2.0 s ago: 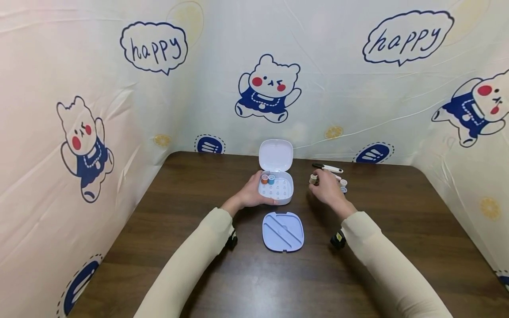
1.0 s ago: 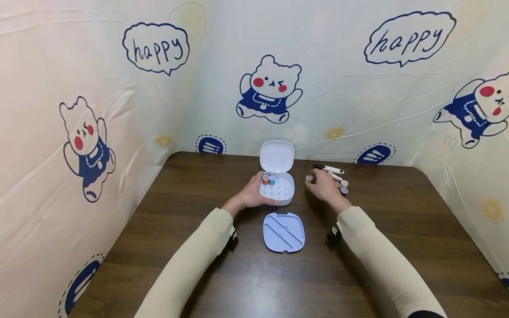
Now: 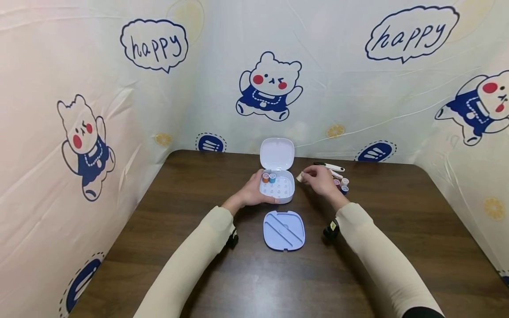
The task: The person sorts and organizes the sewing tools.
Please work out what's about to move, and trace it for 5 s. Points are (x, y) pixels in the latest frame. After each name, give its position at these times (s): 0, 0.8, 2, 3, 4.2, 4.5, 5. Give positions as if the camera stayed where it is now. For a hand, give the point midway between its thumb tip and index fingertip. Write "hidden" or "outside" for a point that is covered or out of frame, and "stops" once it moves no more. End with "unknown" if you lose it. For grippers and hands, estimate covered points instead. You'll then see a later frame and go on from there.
cream thread spool: (301, 178) (287, 176) (279, 179) stops
right hand: (295, 174) (281, 173) (271, 177) (274, 177) (288, 189) (295, 191) (312, 194)

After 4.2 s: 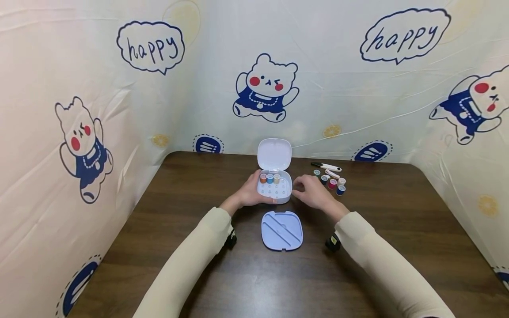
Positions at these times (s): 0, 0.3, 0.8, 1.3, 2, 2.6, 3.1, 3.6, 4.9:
navy blue thread spool: (340, 190) (340, 190) (340, 190) (340, 190) (340, 191) (334, 193) (317, 187) (304, 183) (285, 177)
right hand: (286, 189) (292, 192) (310, 194) (332, 190) (336, 187) (329, 187) (313, 183) (298, 180) (275, 176)

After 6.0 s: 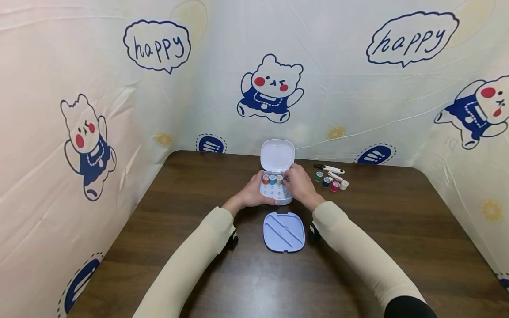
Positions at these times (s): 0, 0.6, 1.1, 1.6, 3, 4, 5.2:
bright pink thread spool: (335, 185) (335, 185) (335, 185) (335, 185) (334, 185) (309, 185) (280, 181)
right hand: (276, 180) (278, 178) (288, 179) (297, 183) (328, 184) (304, 182) (273, 177)

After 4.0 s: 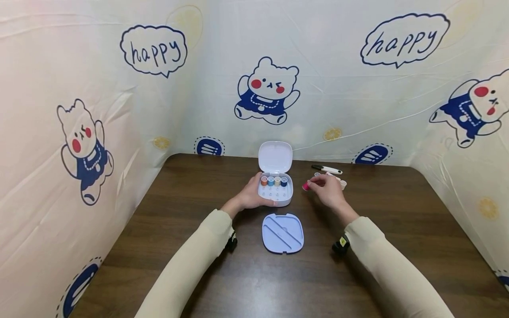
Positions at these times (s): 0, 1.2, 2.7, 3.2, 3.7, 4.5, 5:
bright pink thread spool: (307, 186) (278, 183) (263, 184) stops
right hand: (302, 183) (271, 179) (257, 185) (256, 186) (257, 183) (274, 185) (288, 190)

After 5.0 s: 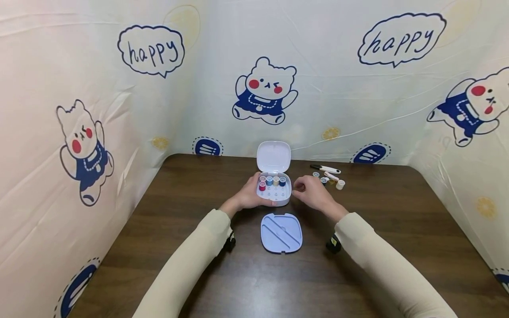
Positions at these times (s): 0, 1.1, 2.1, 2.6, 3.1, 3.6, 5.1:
black-teal thread spool: (324, 181) (323, 182) (299, 181) (285, 182) (274, 184) (271, 185) (269, 186)
right hand: (287, 190) (316, 178) (295, 178) (282, 177) (267, 182) (263, 185) (267, 185)

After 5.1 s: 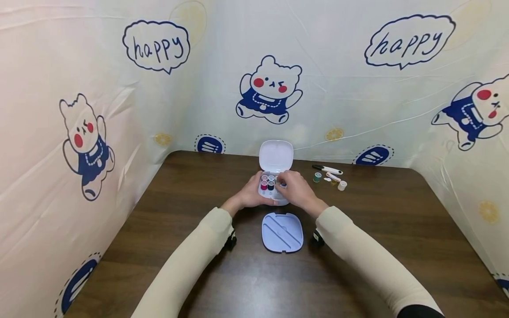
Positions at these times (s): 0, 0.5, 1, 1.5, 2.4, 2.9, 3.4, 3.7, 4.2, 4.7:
green thread spool: (317, 177) (317, 177) (317, 177) (317, 177) (318, 177) (313, 180) (306, 185) (304, 183) (297, 182) (287, 182)
right hand: (269, 184) (281, 187) (293, 189) (308, 185) (311, 175) (308, 175) (302, 179) (300, 178) (292, 177) (283, 178)

